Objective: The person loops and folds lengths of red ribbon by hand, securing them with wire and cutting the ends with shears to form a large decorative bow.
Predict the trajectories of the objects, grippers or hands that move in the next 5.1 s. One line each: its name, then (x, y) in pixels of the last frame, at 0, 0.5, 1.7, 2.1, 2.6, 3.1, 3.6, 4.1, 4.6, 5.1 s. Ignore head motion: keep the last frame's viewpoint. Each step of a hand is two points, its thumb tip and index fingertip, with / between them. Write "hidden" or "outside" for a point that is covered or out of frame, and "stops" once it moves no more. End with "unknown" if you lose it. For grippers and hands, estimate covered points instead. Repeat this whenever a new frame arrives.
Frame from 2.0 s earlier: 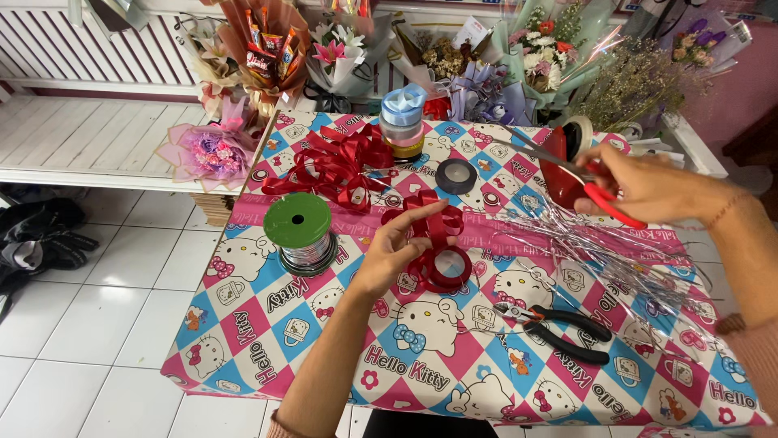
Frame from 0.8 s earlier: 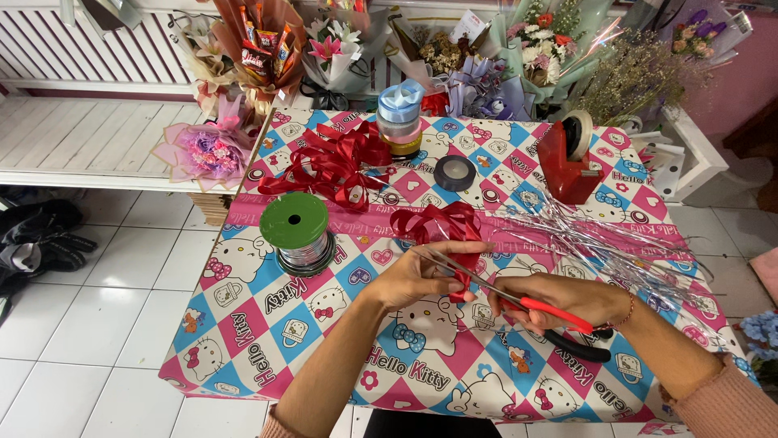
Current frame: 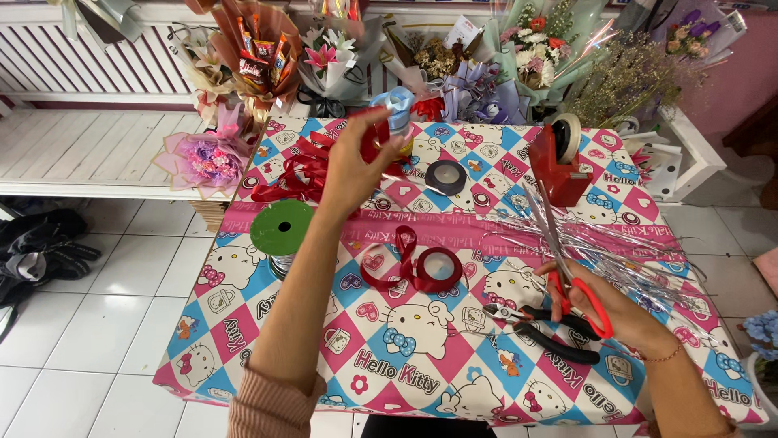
red-handled scissors: (564, 270) (551, 256) (563, 244) stops
small red ribbon bow: (372, 144) (347, 161) hidden hidden hidden hidden hidden hidden hidden hidden
red ribbon roll: (438, 268) (438, 268) (449, 265) (455, 266) stops
long red satin ribbon: (389, 262) (389, 262) (508, 213) (475, 259) (509, 202) (500, 221) (527, 182) (488, 218) (495, 214) (467, 209)
left hand: (399, 140)/(389, 113) (448, 261)/(435, 201) (457, 270)/(454, 225) (424, 247)/(441, 229) (350, 218)/(359, 188) (464, 271)/(470, 222) (417, 235)/(429, 213) (456, 264)/(466, 253) (473, 259)/(475, 259) (447, 226)/(447, 231)
right hand: (568, 288)/(535, 272) (555, 281)/(569, 240) (548, 245)/(551, 233) (533, 252)/(484, 218) (648, 247)/(618, 261) (498, 255)/(478, 252) (618, 210)/(612, 205) (470, 256)/(464, 257) (470, 255)/(476, 245) (477, 252)/(482, 251)

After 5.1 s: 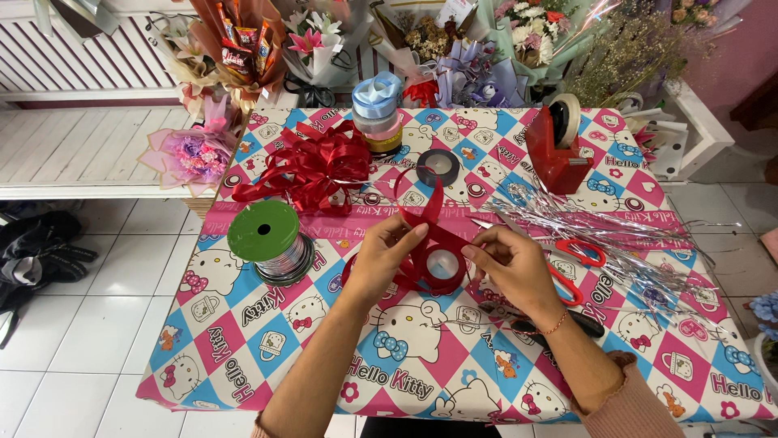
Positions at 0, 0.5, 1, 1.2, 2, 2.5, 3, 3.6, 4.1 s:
long red satin ribbon: (428, 225) (431, 216) (469, 228) (471, 229) (428, 220) (355, 207) (324, 207) (416, 218) (384, 216)
left hand: (430, 226)/(431, 230) (432, 232)/(426, 224) (453, 276)/(463, 231) (460, 275)/(461, 234) (423, 223)/(422, 223) (349, 200)/(339, 197) (299, 192)/(290, 193) (415, 221)/(409, 214) (368, 204)/(361, 202)
right hand: (466, 250)/(471, 248) (483, 242)/(480, 241) (482, 237)/(479, 237) (480, 239)/(479, 238) (489, 233)/(498, 219) (437, 280)/(420, 261) (459, 284)/(442, 285) (409, 289)/(440, 266) (402, 297)/(414, 252)

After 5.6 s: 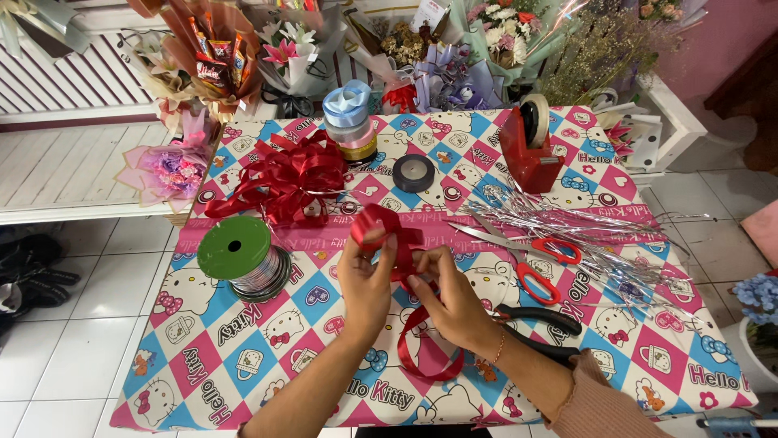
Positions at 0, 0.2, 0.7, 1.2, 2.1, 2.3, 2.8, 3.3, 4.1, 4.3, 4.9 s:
long red satin ribbon: (387, 234) (382, 236) (326, 212) (381, 237) (435, 254) (442, 240) (441, 241) (434, 235) (428, 233) (427, 230) (333, 201)
left hand: (392, 238)/(383, 231) (370, 235)/(363, 232) (318, 211)/(312, 211) (386, 237)/(380, 223) (359, 218)/(405, 215) (442, 258)/(392, 198) (435, 261)/(378, 204) (427, 250)/(370, 203) (424, 243)/(357, 193) (421, 242)/(362, 185) (336, 198)/(262, 167)
right hand: (415, 279)/(419, 272) (419, 277)/(412, 260) (418, 289)/(407, 268) (429, 272)/(418, 270) (438, 247)/(440, 243) (446, 237)/(452, 237) (440, 241)/(450, 239) (437, 243)/(439, 239) (440, 248)/(437, 234) (435, 249)/(436, 229) (435, 263)/(429, 258)

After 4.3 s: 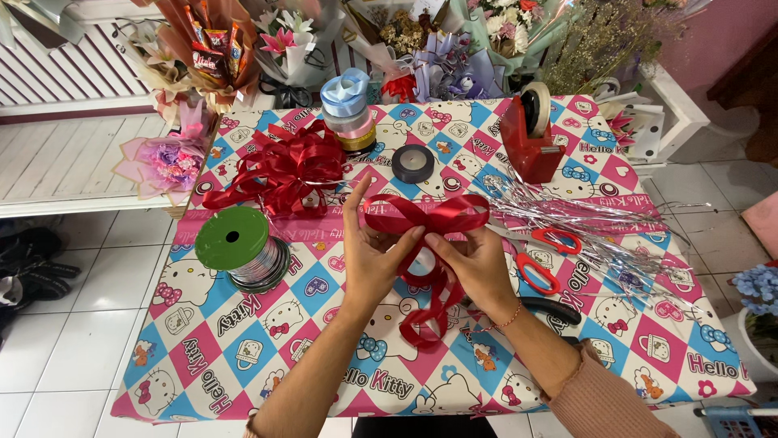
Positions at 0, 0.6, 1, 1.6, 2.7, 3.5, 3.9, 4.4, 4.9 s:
long red satin ribbon: (427, 221) (331, 192) (323, 238) (440, 249) (426, 247) (343, 210) (413, 233) (407, 229) (426, 237)
left hand: (420, 233)/(361, 175) (334, 188)/(259, 157) (342, 245)/(318, 188) (436, 251)/(405, 182) (408, 255)/(366, 179) (307, 206)/(225, 186) (410, 241)/(375, 199) (409, 237)/(378, 207) (429, 251)/(404, 221)
right hand: (434, 240)/(436, 221) (435, 255)/(429, 249) (455, 259)/(435, 258) (452, 253)/(455, 246) (526, 197)/(514, 194) (462, 255)/(446, 266) (436, 251)/(434, 246) (421, 262)/(421, 258) (438, 245)/(444, 244)

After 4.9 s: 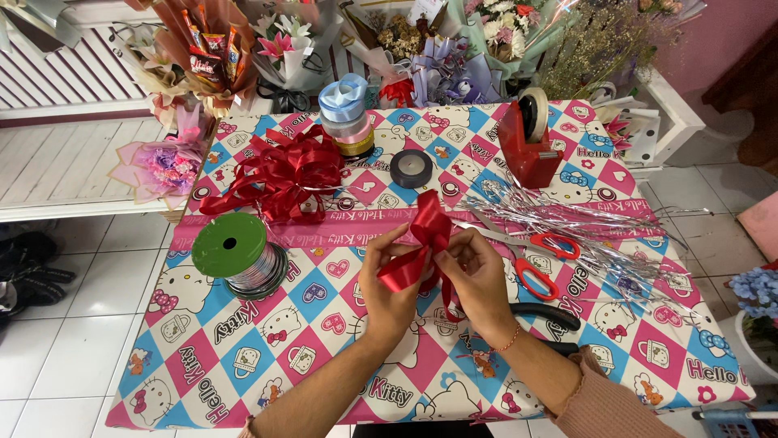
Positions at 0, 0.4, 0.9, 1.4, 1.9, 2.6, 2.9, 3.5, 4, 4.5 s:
long red satin ribbon: (424, 243) (423, 239) (425, 236) (426, 236) (416, 230) (448, 233) (436, 247) (434, 242) stops
left hand: (427, 257)/(402, 228) (430, 253)/(401, 212) (424, 245)/(399, 216) (425, 247)/(399, 219) (425, 238)/(395, 220) (383, 232)/(404, 205) (425, 243)/(416, 239) (432, 247)/(411, 220) (434, 249)/(416, 231) (430, 244)/(413, 226)
right hand: (436, 251)/(442, 250) (438, 250)/(450, 245) (428, 252)/(432, 228) (432, 250)/(435, 230) (421, 262)/(409, 251) (453, 237)/(455, 225) (434, 254)/(434, 240) (441, 240)/(445, 234) (431, 248)/(437, 234) (438, 241)/(439, 242)

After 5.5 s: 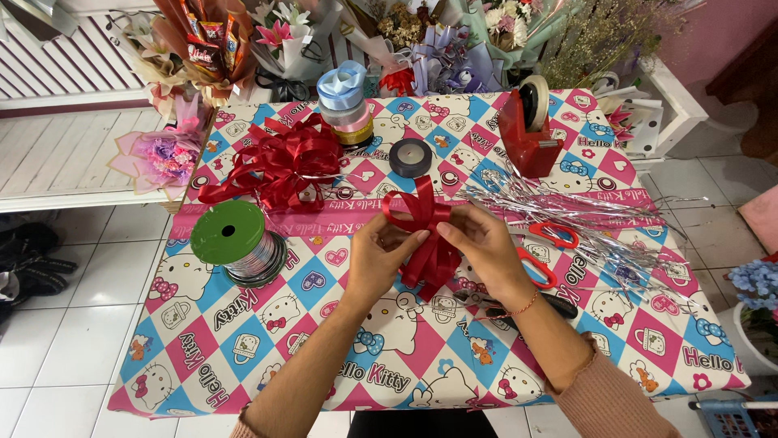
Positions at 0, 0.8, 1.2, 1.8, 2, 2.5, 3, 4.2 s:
right hand: (437, 225)/(437, 216) (440, 222)/(484, 197) (444, 219)/(447, 220) (437, 230)/(434, 226) (429, 231)/(431, 235) (433, 229)/(435, 232) stops

